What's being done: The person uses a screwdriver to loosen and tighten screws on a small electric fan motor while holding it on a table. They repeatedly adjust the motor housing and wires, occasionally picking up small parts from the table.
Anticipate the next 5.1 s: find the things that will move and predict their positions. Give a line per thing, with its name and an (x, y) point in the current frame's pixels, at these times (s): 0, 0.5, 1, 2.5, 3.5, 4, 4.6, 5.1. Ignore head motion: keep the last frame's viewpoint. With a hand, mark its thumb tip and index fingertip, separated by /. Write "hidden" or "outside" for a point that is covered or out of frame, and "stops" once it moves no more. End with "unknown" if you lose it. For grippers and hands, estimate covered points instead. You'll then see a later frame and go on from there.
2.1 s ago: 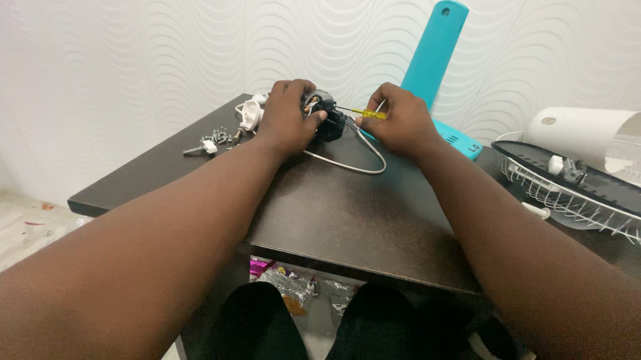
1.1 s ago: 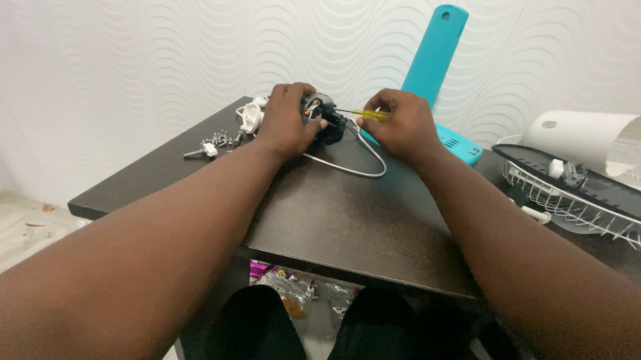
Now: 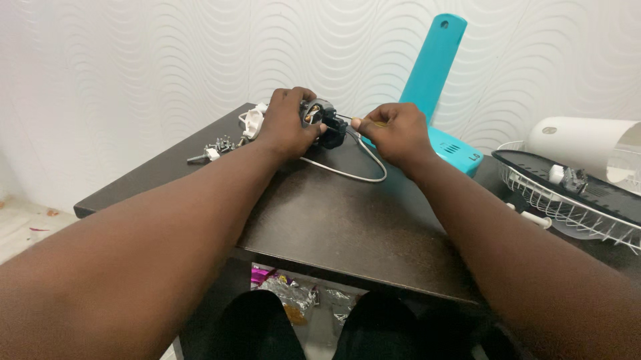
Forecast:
yellow-handled screwdriver: (369, 122) (351, 120) (365, 121) (344, 119) (360, 125) (346, 127) (331, 130) (325, 132)
grey and black fan motor: (324, 123) (324, 122) (324, 122) (323, 120) (321, 119) (316, 119) stops
left hand: (321, 130)/(312, 97) (322, 129)/(312, 96) (320, 128)/(312, 97) (317, 126)/(313, 95) (310, 127)/(303, 96) (293, 119)/(295, 105) (198, 130)/(199, 126) (197, 150)/(195, 148)
right hand: (354, 124)/(367, 130) (355, 118)/(369, 140) (352, 126)/(367, 124) (346, 122)/(356, 140) (344, 128)/(360, 140) (331, 133)/(349, 146) (319, 141)/(338, 150) (314, 143)/(331, 149)

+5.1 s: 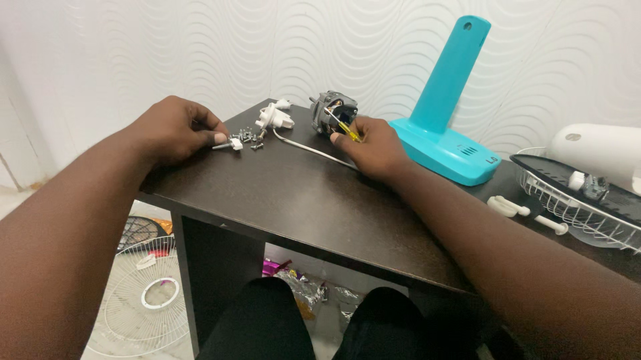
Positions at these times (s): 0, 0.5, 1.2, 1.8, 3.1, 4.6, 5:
yellow-handled screwdriver: (346, 128) (342, 129) (348, 124) (368, 112) (370, 97) (369, 105) (364, 112)
left hand: (225, 140)/(223, 138) (228, 142)/(224, 138) (244, 110)/(238, 110) (343, 111)/(343, 115) (339, 120)/(330, 116) stops
right hand: (334, 138)/(350, 145) (332, 140)/(350, 147) (334, 131)/(349, 143) (351, 118)/(353, 120) (356, 109)/(358, 110) (367, 114)/(367, 108) (368, 120)/(371, 113)

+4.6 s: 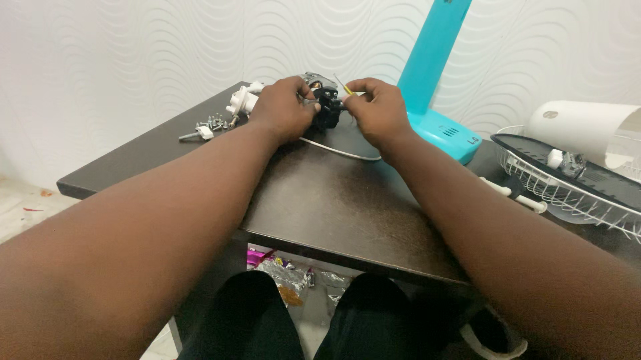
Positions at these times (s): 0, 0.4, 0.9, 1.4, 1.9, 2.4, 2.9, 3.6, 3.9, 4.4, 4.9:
right hand: (345, 99)/(345, 93) (347, 106)/(350, 98) (350, 99)/(353, 98) (349, 101)/(353, 96) (348, 105)/(352, 93) (346, 97)/(350, 96) (349, 91)/(357, 96) (348, 97)/(358, 103) (340, 101)/(354, 98) (347, 101)/(359, 99) (348, 96)/(362, 105)

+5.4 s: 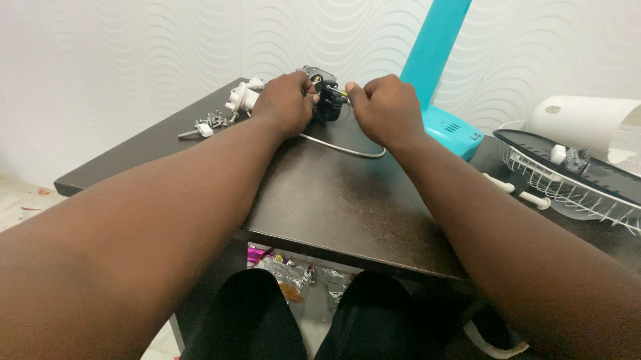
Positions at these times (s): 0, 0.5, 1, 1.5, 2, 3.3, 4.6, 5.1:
right hand: (350, 92)/(366, 112) (346, 88)/(361, 96) (342, 96)/(352, 104) (345, 96)/(358, 99) (348, 89)/(350, 104) (346, 96)/(362, 97) (353, 91)/(361, 109) (356, 99)/(365, 97)

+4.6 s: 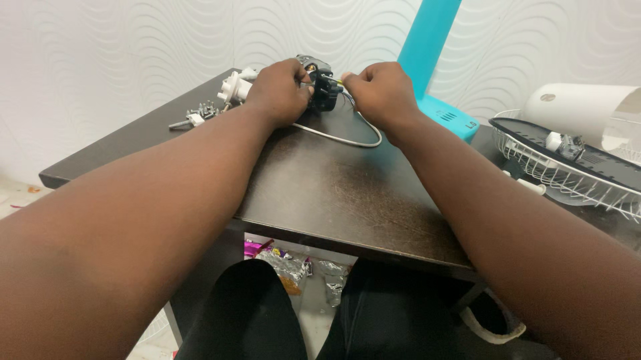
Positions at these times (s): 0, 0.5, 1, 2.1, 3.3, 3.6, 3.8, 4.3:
yellow-handled screwdriver: (340, 82) (340, 81) (352, 82) (337, 82) (339, 84) (343, 85) (339, 87) (348, 93)
right hand: (346, 79)/(354, 98) (349, 88)/(358, 86) (349, 90)/(357, 76) (344, 85)/(349, 98) (340, 81)/(353, 107) (346, 89)/(357, 98) (341, 87)/(353, 92) (348, 84)/(348, 96)

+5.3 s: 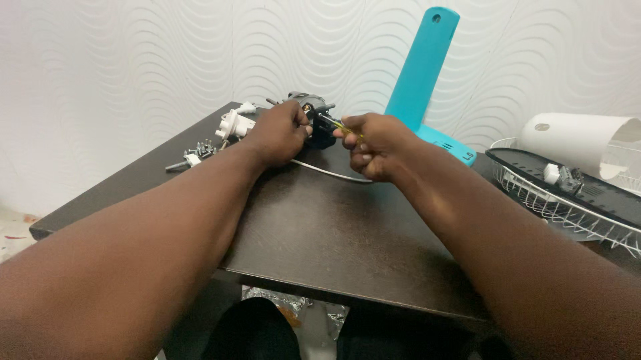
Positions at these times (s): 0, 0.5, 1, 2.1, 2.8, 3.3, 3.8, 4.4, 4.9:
yellow-handled screwdriver: (346, 129) (339, 118) (347, 121) (332, 119) (339, 121) (339, 120) (341, 121) (340, 118) (349, 124)
right hand: (348, 117)/(341, 132) (344, 124)/(351, 122) (344, 129)/(355, 127) (332, 126)/(344, 138) (331, 124)/(342, 126) (332, 125)/(342, 122) (332, 125)/(346, 128) (332, 119)/(343, 121) (350, 114)/(349, 128)

